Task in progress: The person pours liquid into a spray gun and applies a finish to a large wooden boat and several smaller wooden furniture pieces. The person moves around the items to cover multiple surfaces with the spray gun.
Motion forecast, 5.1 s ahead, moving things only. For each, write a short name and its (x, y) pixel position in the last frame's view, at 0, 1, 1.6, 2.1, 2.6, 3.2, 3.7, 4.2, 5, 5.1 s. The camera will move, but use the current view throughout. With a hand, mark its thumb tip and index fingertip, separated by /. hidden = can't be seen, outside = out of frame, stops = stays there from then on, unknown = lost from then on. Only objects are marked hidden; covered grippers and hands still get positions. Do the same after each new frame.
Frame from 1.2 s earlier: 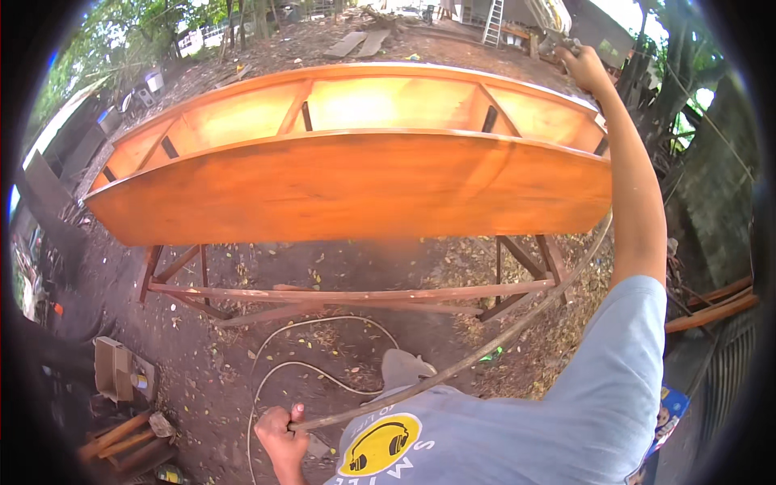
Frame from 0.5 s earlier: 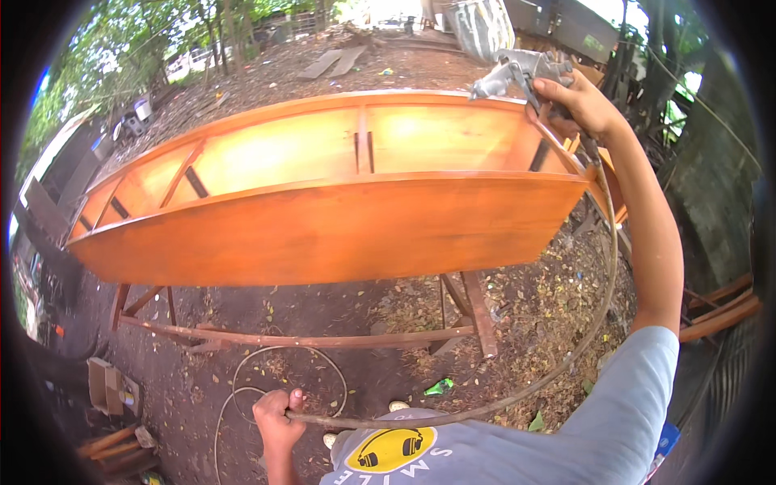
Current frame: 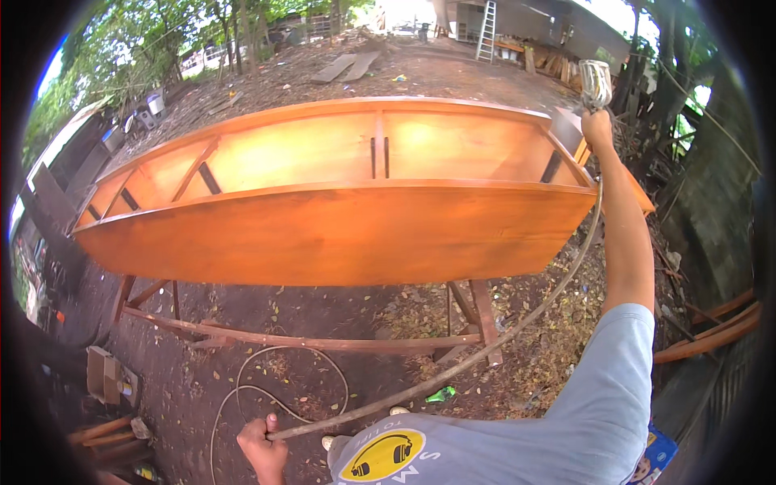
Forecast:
metal spray gun with paint cup: (594, 97) (185, 90) (101, 140) (78, 160) (76, 159) (128, 118) (220, 71) (402, 43) (674, 156) (689, 188)
long beige air hose: (485, 352) (210, 367) (129, 320) (102, 296) (104, 293) (135, 357) (198, 397) (291, 408) (566, 426) (581, 422)
left hand: (271, 416)/(267, 437) (126, 444)/(137, 461) (74, 387)/(83, 402) (62, 359)/(69, 370) (64, 348)/(67, 359) (86, 309)/(86, 322) (152, 310)/(155, 323) (236, 321)/(239, 332) (464, 390)/(456, 392) (494, 383)/(483, 391)
right hand: (583, 107)/(588, 117) (183, 101)/(191, 110) (102, 151)/(106, 156) (79, 170)/(81, 173) (76, 165)/(81, 169) (128, 131)/(138, 131) (219, 93)/(231, 96) (395, 61)/(407, 76) (666, 164)/(665, 163) (680, 199)/(675, 197)

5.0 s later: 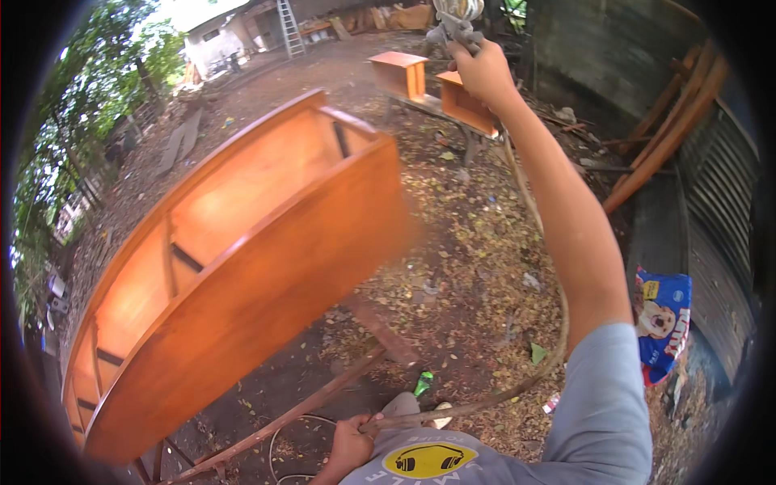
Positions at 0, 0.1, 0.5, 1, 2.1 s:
metal spray gun with paint cup: (458, 32) (503, 52) (574, 186) (592, 185) (468, 56)
long beige air hose: (521, 387) (538, 371) (540, 312) (527, 221) (444, 110)
left hand: (381, 420)/(379, 422) (407, 397)/(403, 409) (479, 286)/(476, 294) (483, 205)/(483, 207) (400, 106)/(402, 111)
right hand: (450, 48)/(454, 47) (496, 73)/(491, 75) (575, 211)/(572, 216) (589, 194)/(585, 200) (467, 61)/(465, 64)

